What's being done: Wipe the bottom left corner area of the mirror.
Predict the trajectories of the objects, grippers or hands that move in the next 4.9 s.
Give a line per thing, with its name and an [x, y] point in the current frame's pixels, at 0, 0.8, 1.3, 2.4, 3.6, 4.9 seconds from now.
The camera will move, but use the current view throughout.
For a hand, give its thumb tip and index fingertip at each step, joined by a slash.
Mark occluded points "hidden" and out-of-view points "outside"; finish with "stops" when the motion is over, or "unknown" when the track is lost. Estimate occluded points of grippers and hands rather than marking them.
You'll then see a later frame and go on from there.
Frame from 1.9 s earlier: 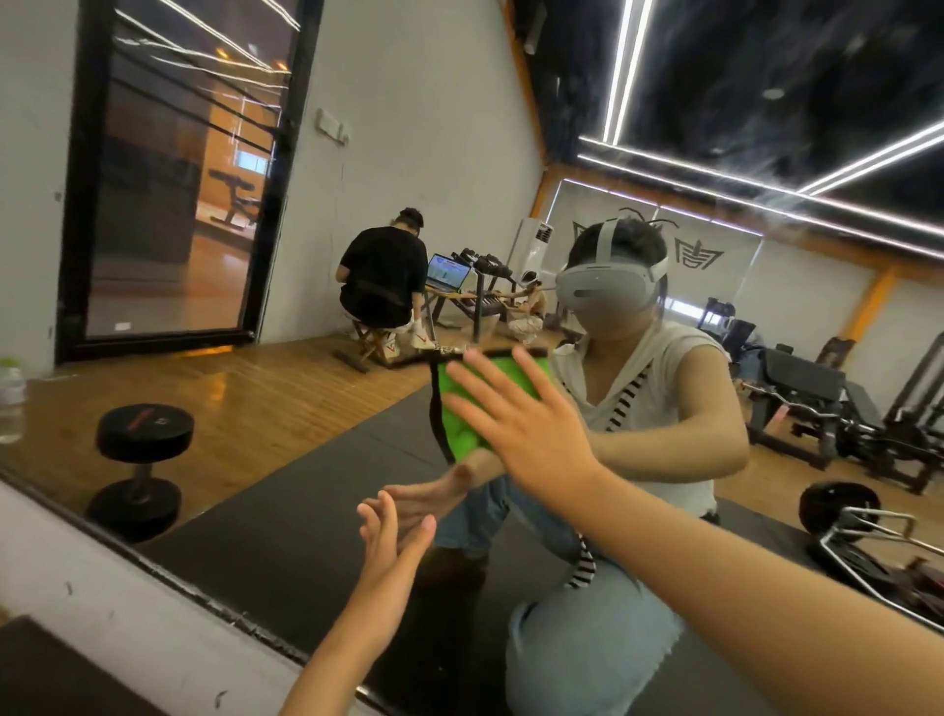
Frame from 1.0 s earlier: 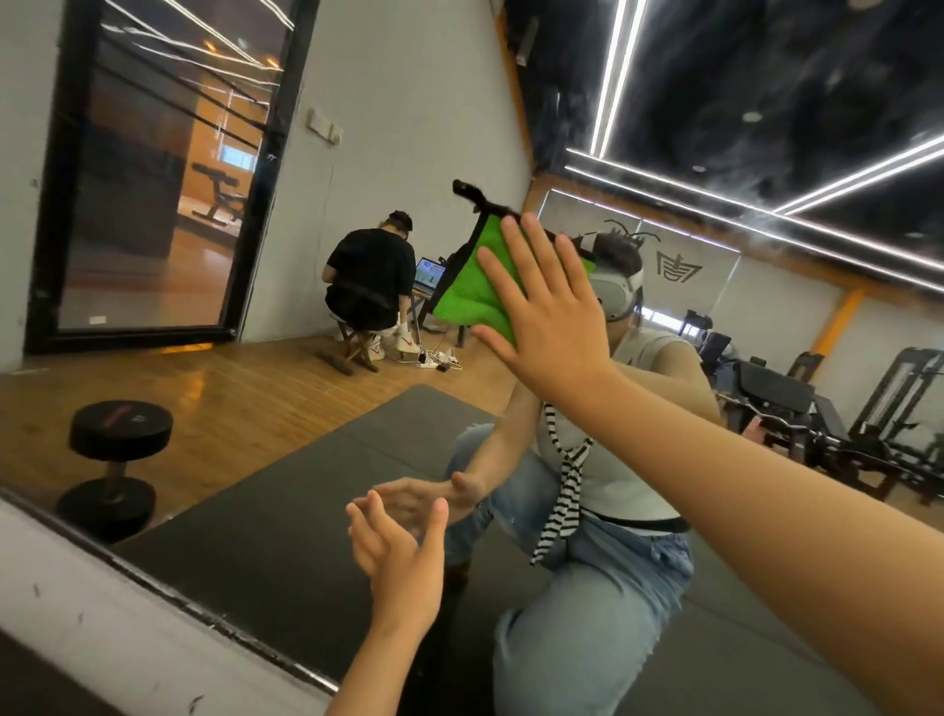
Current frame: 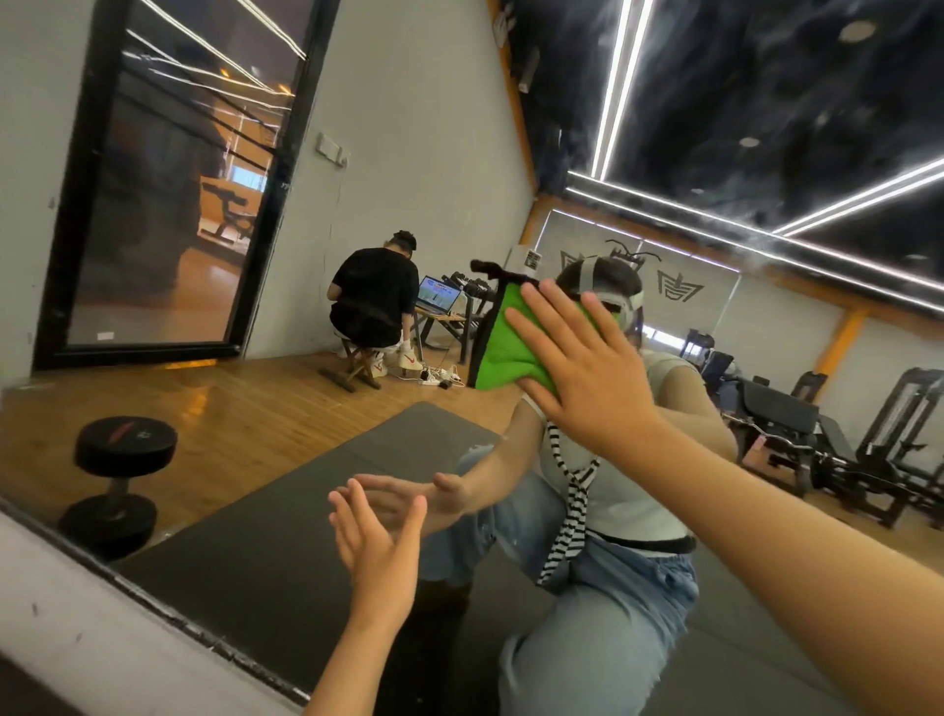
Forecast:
green cleaning cloth with black trim: [524, 334] [525, 316] [463, 533] [426, 670] [395, 695] [327, 685]
left hand: [417, 491]/[349, 472] [390, 500]/[349, 471] [364, 513]/[337, 473] [400, 540]/[328, 492] [401, 544]/[333, 486] [347, 530]/[288, 463]
right hand: [518, 365]/[521, 296] [514, 356]/[525, 285] [481, 556]/[447, 503] [447, 698]/[391, 660] outside/[363, 678] [334, 712]/[293, 665]

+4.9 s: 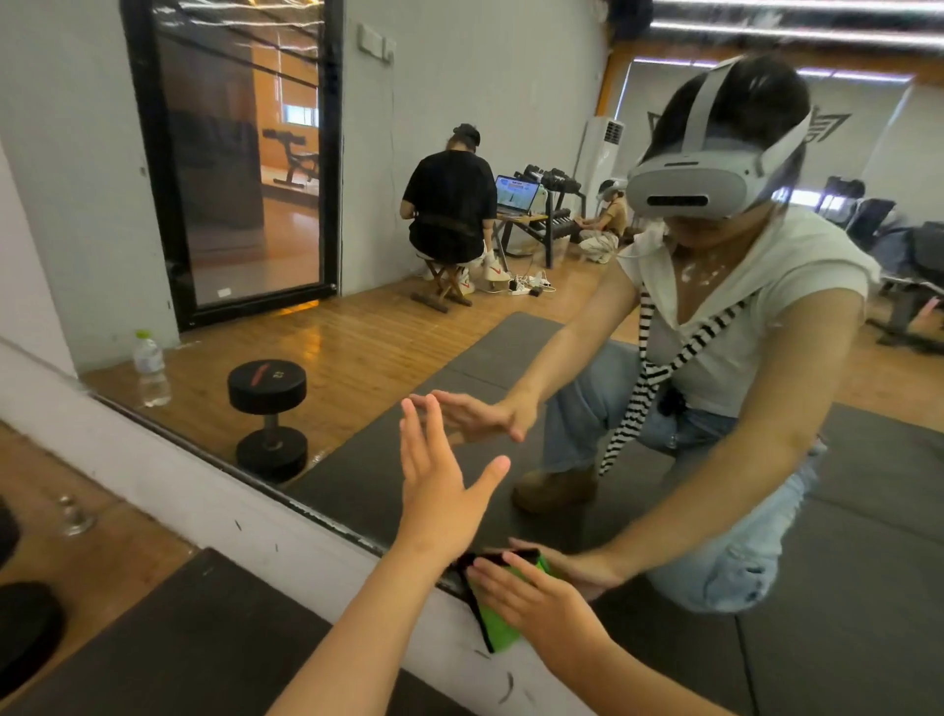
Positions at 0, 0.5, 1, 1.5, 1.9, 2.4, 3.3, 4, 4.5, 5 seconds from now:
green cleaning cloth with black trim: [501, 593] [473, 584] [469, 497] [507, 341] [481, 307] [510, 222] [520, 112] [463, 33] [467, 79] [472, 288]
left hand: [500, 449]/[423, 385] [425, 419]/[389, 325] [415, 376]/[405, 293] [416, 370]/[411, 294] [413, 370]/[407, 294] [410, 369]/[409, 296] [409, 365]/[409, 292] [409, 366]/[412, 296] [413, 374]/[410, 296] [410, 376]/[410, 297]
right hand: [513, 617]/[466, 576] [493, 610]/[441, 569] [501, 520]/[450, 459] [503, 366]/[505, 296] [450, 332]/[449, 269] [487, 254]/[515, 160] [512, 151]/[517, 44] [447, 81]/outside [459, 127]/[464, 23] [480, 320]/[449, 242]

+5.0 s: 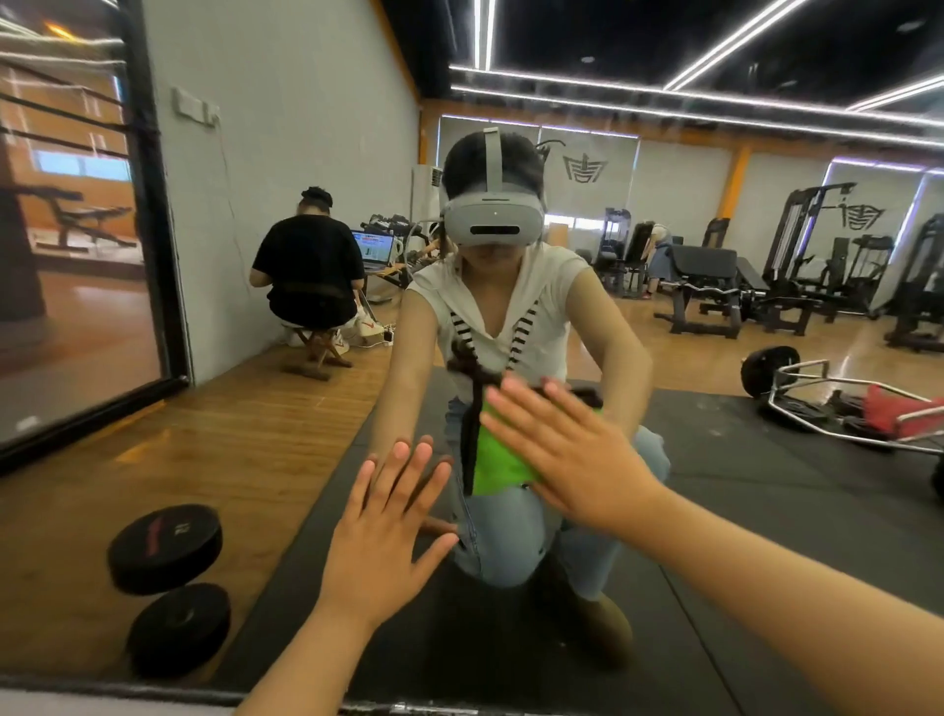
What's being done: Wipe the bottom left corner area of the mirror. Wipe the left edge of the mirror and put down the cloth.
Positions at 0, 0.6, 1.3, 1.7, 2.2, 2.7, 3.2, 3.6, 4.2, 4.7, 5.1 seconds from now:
green cleaning cloth with black trim: [516, 437] [533, 519] [464, 613] [464, 625] [457, 663] [451, 686] [423, 667] [406, 657] [389, 651] stops
left hand: [450, 528]/[440, 449] [417, 530]/[432, 460] [421, 530]/[430, 466] [423, 531]/[430, 467] [425, 534]/[427, 467] [422, 538]/[426, 469] [396, 580]/[361, 522] [420, 682]/[362, 641] [424, 636]/[381, 646] [397, 633]/[344, 683] [343, 672]/[356, 667]
right hand: [526, 463]/[488, 399] [550, 543]/[509, 484] [488, 646]/[447, 584] [467, 678]/[443, 597] [469, 708]/[442, 632] [473, 701]/[424, 673] [439, 671]/[386, 643] [453, 676]/[395, 612] [533, 539]/[537, 480] [542, 531]/[544, 484] [542, 531]/[545, 485]

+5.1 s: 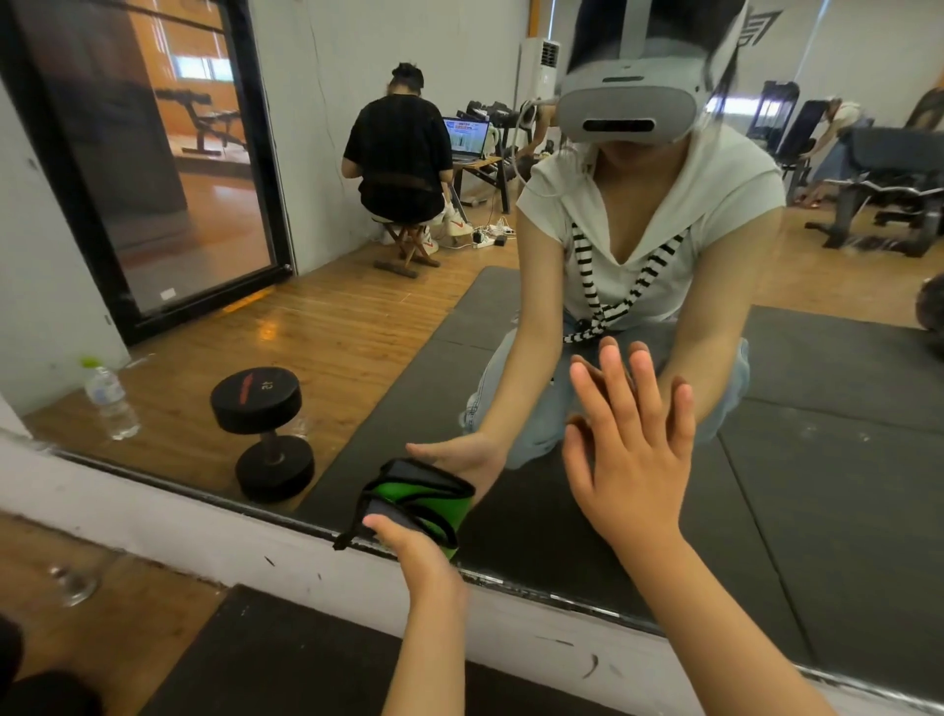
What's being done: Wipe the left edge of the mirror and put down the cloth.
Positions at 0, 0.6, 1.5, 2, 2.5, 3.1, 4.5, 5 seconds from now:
green cleaning cloth with black trim: [416, 505] [418, 505] [423, 489] [433, 454] [447, 379] [447, 291] [552, 80] outside
left hand: [370, 517]/[391, 518] [378, 500]/[375, 470] [427, 471]/[372, 480] [454, 443]/[394, 418] [456, 409]/[507, 368] [456, 328]/[517, 284] [603, 166]/[679, 32] [606, 53]/outside
right hand: [583, 412]/[591, 356] [581, 414]/[588, 357] [580, 413]/[587, 357] [581, 414]/[588, 357] [579, 415]/[588, 356] [578, 414]/[590, 351] [606, 370]/[647, 284] [605, 367]/[645, 283]

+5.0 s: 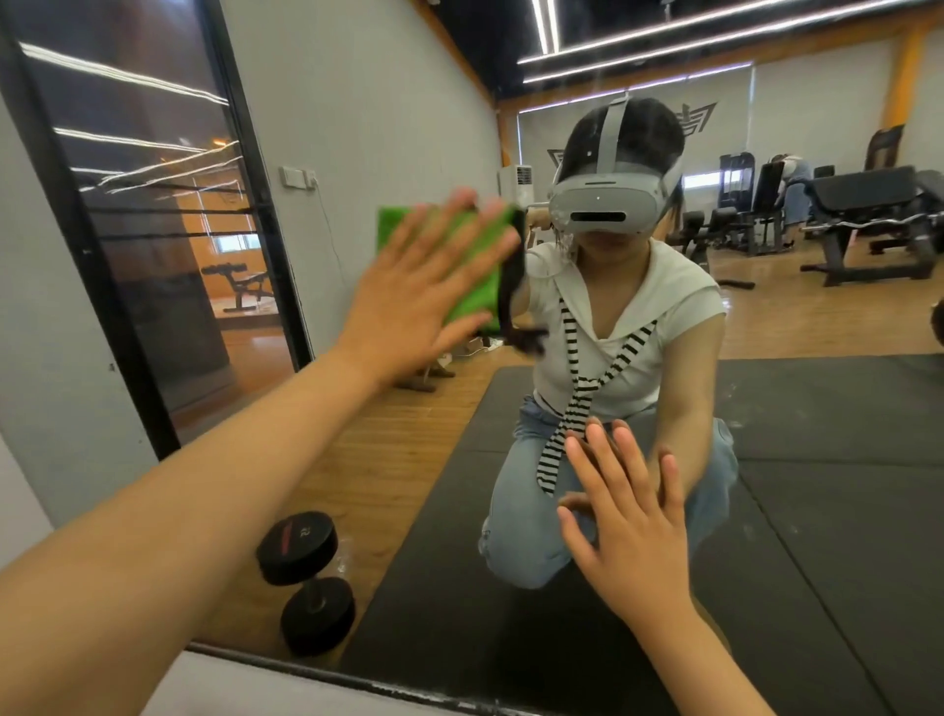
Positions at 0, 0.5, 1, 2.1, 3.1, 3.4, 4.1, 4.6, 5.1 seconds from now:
green cleaning cloth with black trim: [448, 269] [449, 245] [446, 363] [446, 557] [502, 660] [449, 646] [453, 502] [457, 465] [459, 468]
left hand: [500, 300]/[507, 214] [511, 271]/[504, 185] [475, 394]/[494, 333] [481, 549]/[416, 522] [507, 623]/[467, 662] [437, 627]/[407, 653] [501, 539]/[486, 471] [484, 501]/[502, 437] [489, 502]/[504, 432]
right hand: [567, 498]/[578, 429] [567, 498]/[579, 429] [567, 498]/[578, 429] [569, 495]/[580, 427] [574, 496]/[580, 431] [573, 496]/[580, 433] [571, 502]/[580, 434] [589, 509]/[578, 437] [600, 513]/[581, 447]

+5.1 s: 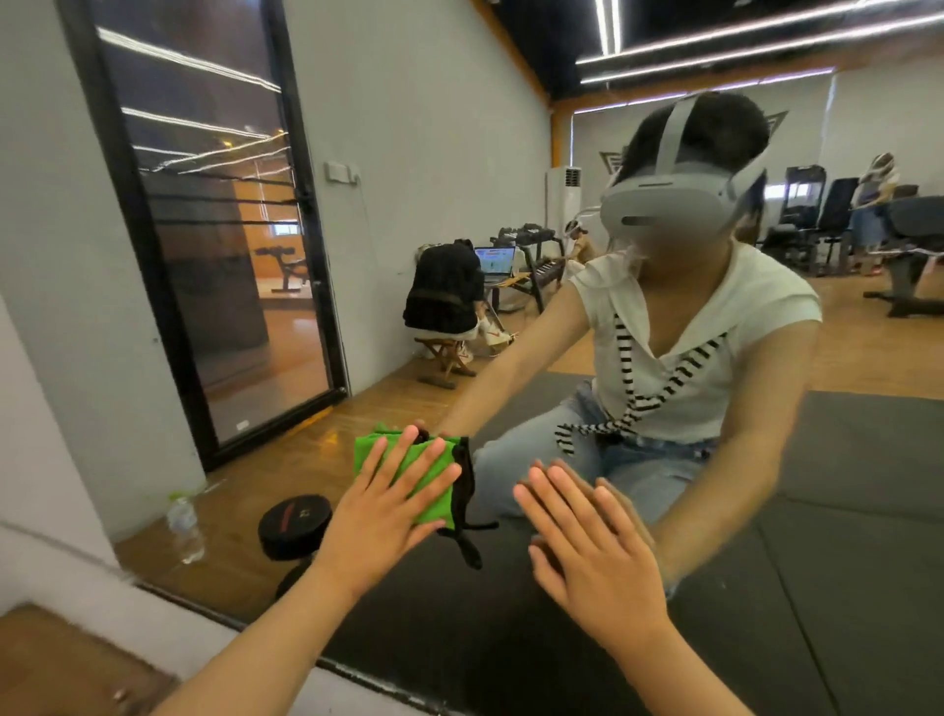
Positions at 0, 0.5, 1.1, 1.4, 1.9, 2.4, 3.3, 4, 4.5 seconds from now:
green cleaning cloth with black trim: [413, 478] [420, 482] [422, 516] [405, 550] [428, 638] [414, 672] [400, 611] [403, 602] [387, 633]
left hand: [441, 513]/[457, 451] [456, 511]/[457, 452] [451, 560]/[462, 503] [433, 595]/[446, 542] [407, 687]/[454, 652] outside [396, 634]/[424, 620] [390, 614]/[420, 615] [366, 622]/[399, 652]
right hand: [542, 538]/[527, 473] [537, 525]/[526, 467] [496, 518]/[519, 467] [485, 547]/[498, 497] [485, 559]/[499, 504] [491, 573]/[494, 507] [491, 570]/[497, 506] [479, 577]/[490, 512] [463, 627]/[438, 550]

